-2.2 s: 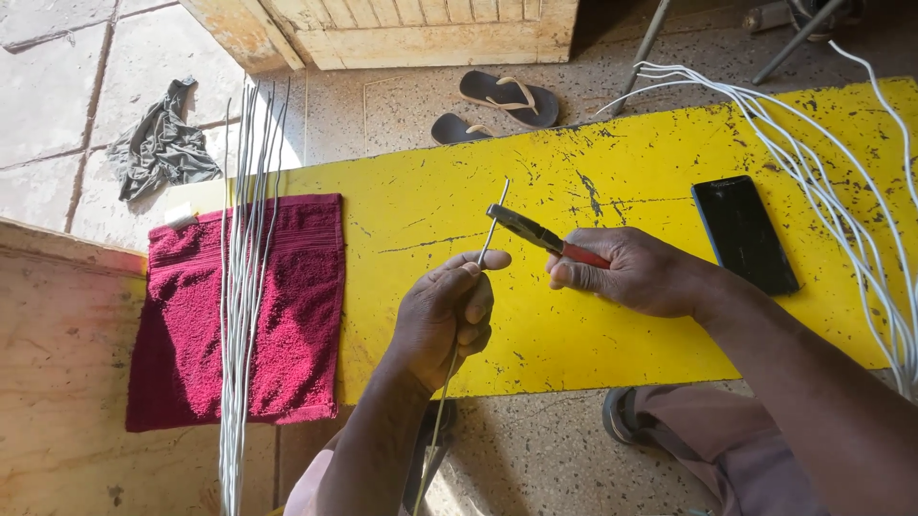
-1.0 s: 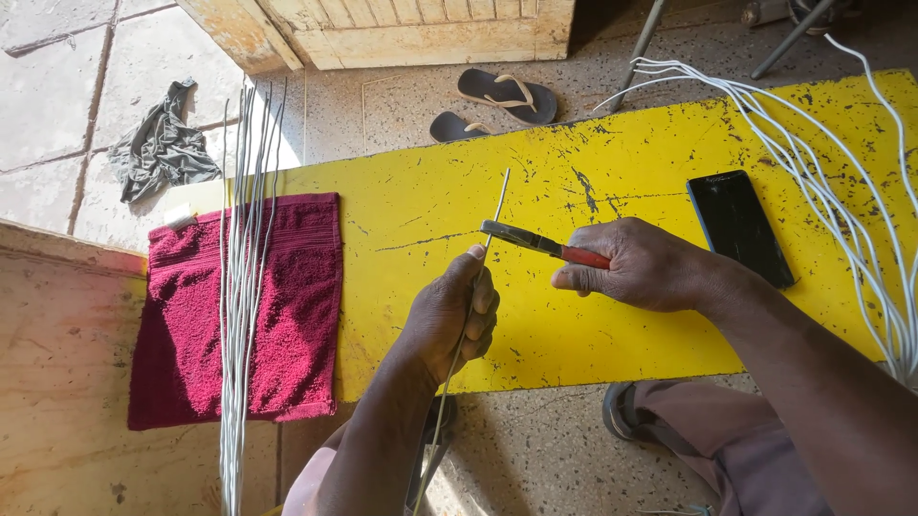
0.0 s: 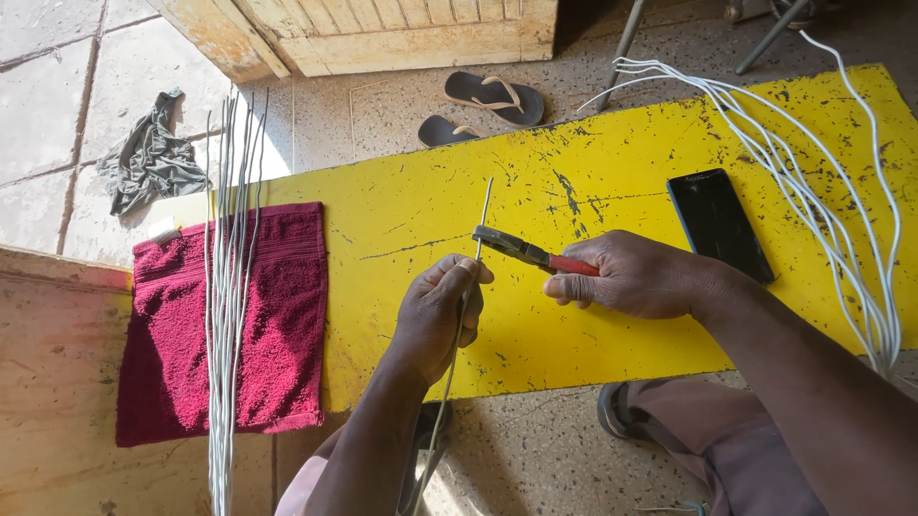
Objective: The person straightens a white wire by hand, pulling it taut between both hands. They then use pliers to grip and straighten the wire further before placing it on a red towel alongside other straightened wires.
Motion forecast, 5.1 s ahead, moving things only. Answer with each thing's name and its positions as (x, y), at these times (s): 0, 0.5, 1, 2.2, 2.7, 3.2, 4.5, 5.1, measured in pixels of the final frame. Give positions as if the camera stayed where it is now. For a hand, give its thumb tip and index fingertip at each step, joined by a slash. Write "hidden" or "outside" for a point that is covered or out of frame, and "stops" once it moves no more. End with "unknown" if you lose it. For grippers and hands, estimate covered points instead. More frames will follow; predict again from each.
single white wire: (456, 344) (447, 346) (438, 345) (428, 345) (440, 334) (441, 321) (452, 311) (455, 315)
red-handled pliers: (551, 261) (535, 270) (528, 268) (517, 267) (531, 250) (556, 242) (542, 272) (544, 269)
left hand: (465, 264)/(489, 276) (463, 261)/(478, 288) (448, 254)/(460, 293) (447, 259)/(469, 257) (431, 258)/(470, 249) (457, 269)/(483, 259) (458, 270)/(483, 263) (465, 275)/(480, 272)
right hand: (546, 275)/(560, 296) (530, 284)/(540, 308) (523, 281)/(536, 307) (514, 283)/(531, 306) (526, 262)/(538, 292) (541, 251)/(552, 282) (535, 288)/(540, 313) (542, 280)/(552, 304)

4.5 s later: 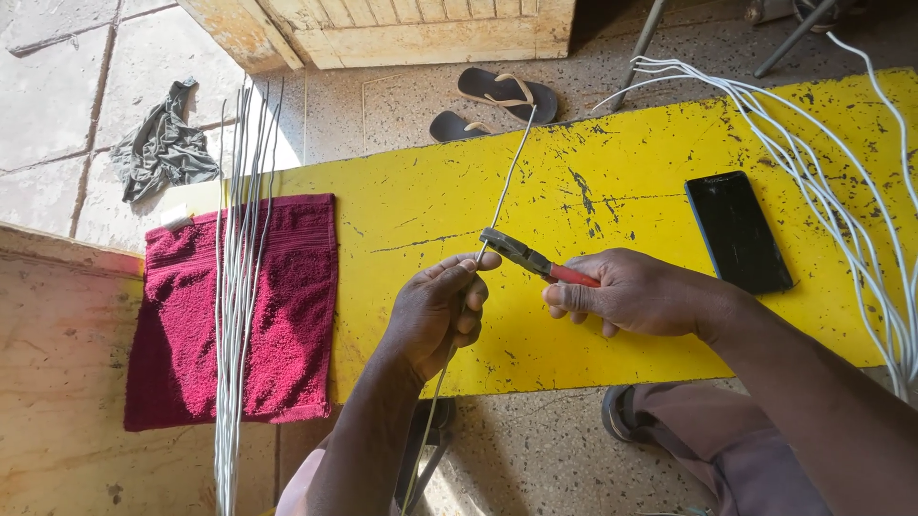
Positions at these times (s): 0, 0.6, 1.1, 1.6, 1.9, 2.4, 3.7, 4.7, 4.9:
single white wire: (460, 308) (463, 312) (460, 305) (460, 306) (462, 305) (460, 299) (465, 290) (442, 248) (448, 233)
red-handled pliers: (552, 271) (554, 268) (548, 261) (548, 263) (551, 258) (551, 261) (542, 268) (578, 265) (578, 265)
left hand: (468, 266)/(493, 260) (475, 272)/(490, 270) (468, 263)/(491, 257) (467, 266)/(488, 250) (459, 255)/(490, 245) (465, 255)/(495, 253) (461, 260)/(487, 262) (429, 170)/(447, 168) (396, 138)/(420, 147)
right hand: (545, 287)/(549, 312) (553, 280)/(562, 304) (543, 272)/(553, 296) (548, 281)/(553, 306) (548, 273)/(552, 295) (548, 273)/(553, 290) (537, 279)/(547, 300) (459, 356)/(450, 335) (480, 295)/(457, 295)

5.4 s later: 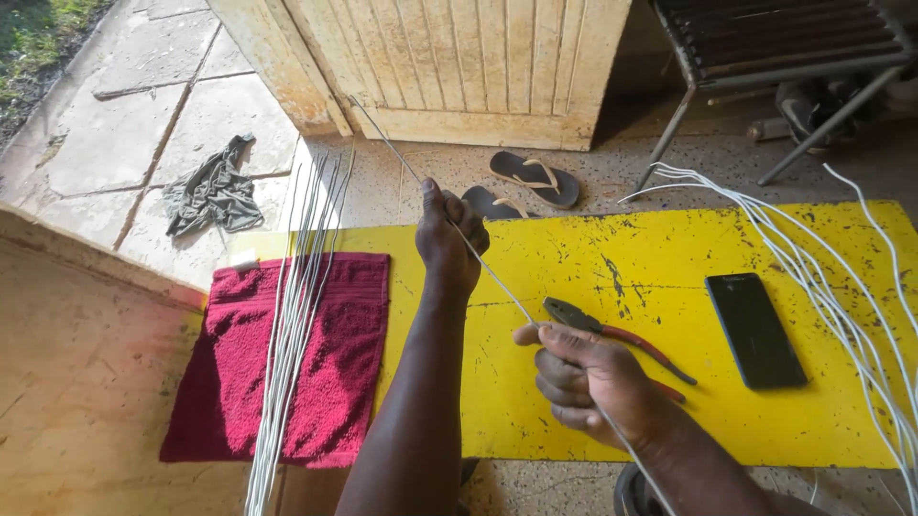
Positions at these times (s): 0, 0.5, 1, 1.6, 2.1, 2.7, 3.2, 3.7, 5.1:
single white wire: (501, 284) (514, 289) (501, 287) (495, 277) (486, 283) (493, 280) (495, 269) (481, 287) (492, 285)
left hand: (425, 182)/(448, 221) (458, 186)/(473, 223) (433, 192)/(455, 225) (442, 189)/(459, 214) (435, 190)/(455, 217) (440, 189)/(459, 221) (436, 196)/(474, 199) (421, 190)/(438, 226) (444, 192)/(447, 188)
right hand: (549, 332)/(515, 337) (529, 305)/(502, 299) (511, 313)/(488, 281) (516, 310)/(502, 291) (510, 313)/(490, 298) (515, 311)/(498, 302) (518, 310)/(504, 284) (503, 317)/(485, 284) (512, 319)/(497, 285)

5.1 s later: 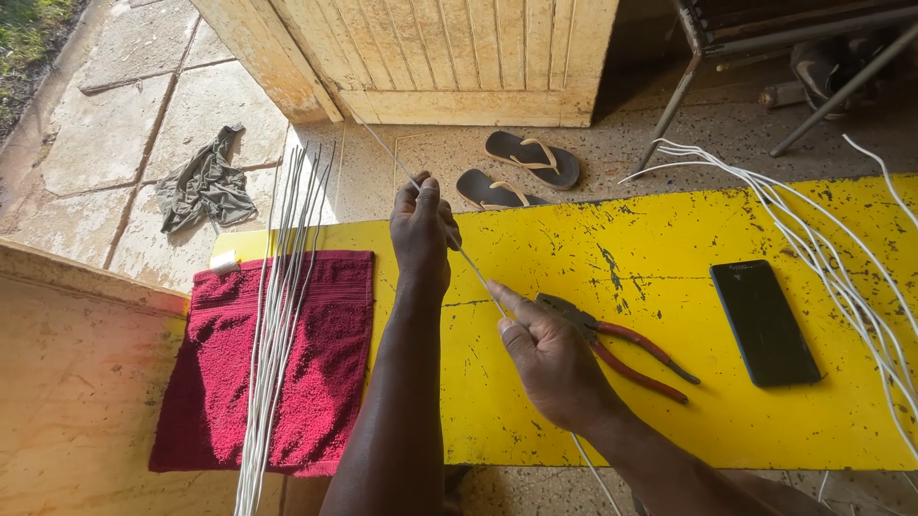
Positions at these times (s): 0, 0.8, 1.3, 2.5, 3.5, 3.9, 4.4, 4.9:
single white wire: (483, 281) (450, 331) (455, 324) (486, 318) (487, 295) (488, 288) (494, 282) (496, 282)
left hand: (430, 183)/(433, 177) (360, 210)/(344, 189) (337, 199)/(355, 189) (329, 203)/(363, 210) (411, 190)/(428, 220) (399, 188)/(426, 218) (420, 180)/(456, 206) (419, 186)/(440, 221)
right hand: (503, 320)/(487, 282) (511, 408)/(487, 361) (511, 388)/(485, 347) (543, 371)/(514, 348) (555, 336)/(539, 376) (540, 340)/(552, 383) (543, 329)/(553, 374) (550, 355)/(528, 315)

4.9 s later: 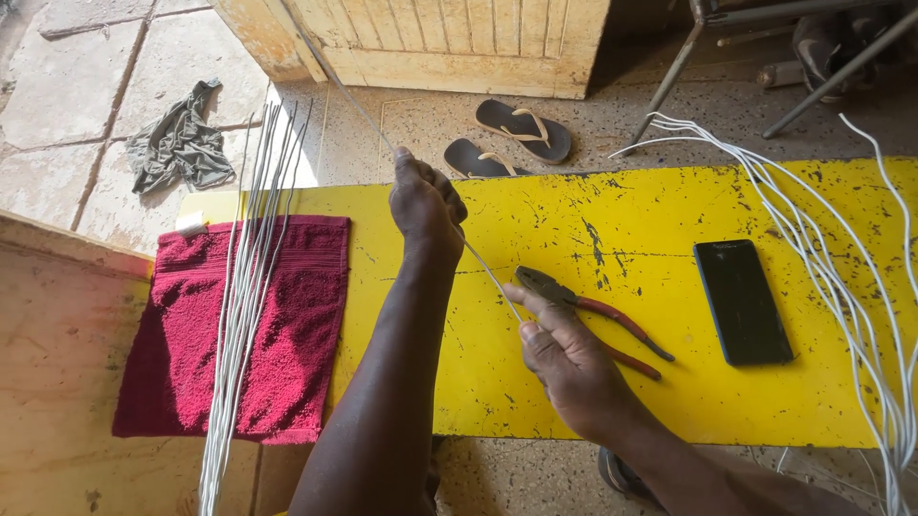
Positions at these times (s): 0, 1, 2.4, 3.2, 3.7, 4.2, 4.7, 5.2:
single white wire: (475, 254) (463, 251) (418, 244) (394, 247) (447, 261) (446, 251) (476, 256) (458, 264)
left hand: (399, 151)/(420, 188) (403, 142)/(424, 183) (348, 162)/(345, 145) (320, 173)/(318, 158) (402, 181)/(411, 165) (383, 159)/(407, 165) (412, 159)/(445, 179) (380, 151)/(408, 189)
right hand: (526, 330)/(506, 289) (529, 334)/(499, 374) (501, 333)/(478, 349) (492, 353)/(478, 376) (491, 327)/(474, 320) (509, 347)/(488, 297) (514, 319)/(490, 271) (498, 327)/(479, 277)

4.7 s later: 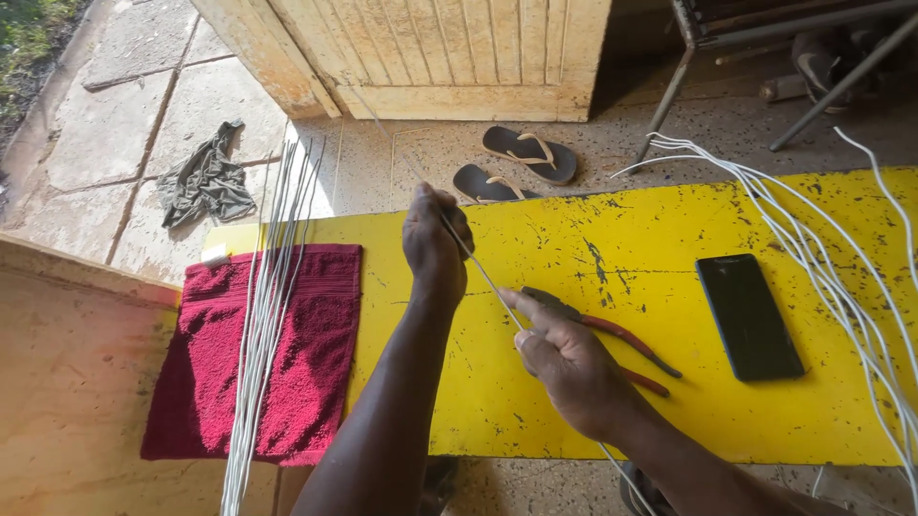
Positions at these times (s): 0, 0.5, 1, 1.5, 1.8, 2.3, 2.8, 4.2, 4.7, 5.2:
single white wire: (485, 277) (467, 285) (473, 277) (472, 277) (474, 279) (484, 271) (479, 278) (472, 290) (463, 289) (367, 308)
left hand: (422, 187)/(453, 205) (392, 181)/(418, 216) (413, 184)/(436, 223) (406, 190)/(434, 220) (423, 185)/(446, 217) (420, 188)/(452, 210) (418, 188)/(439, 212) (401, 186)/(425, 201) (386, 186)/(414, 197) (355, 198)/(387, 183)
right hand: (522, 337)/(499, 291) (507, 346)/(488, 298) (495, 322)/(479, 279) (493, 330)/(479, 283) (495, 324)/(479, 280) (525, 326)/(499, 287) (518, 332)/(498, 289) (503, 339)/(486, 297) (493, 342)/(479, 296) (490, 312)/(478, 304)

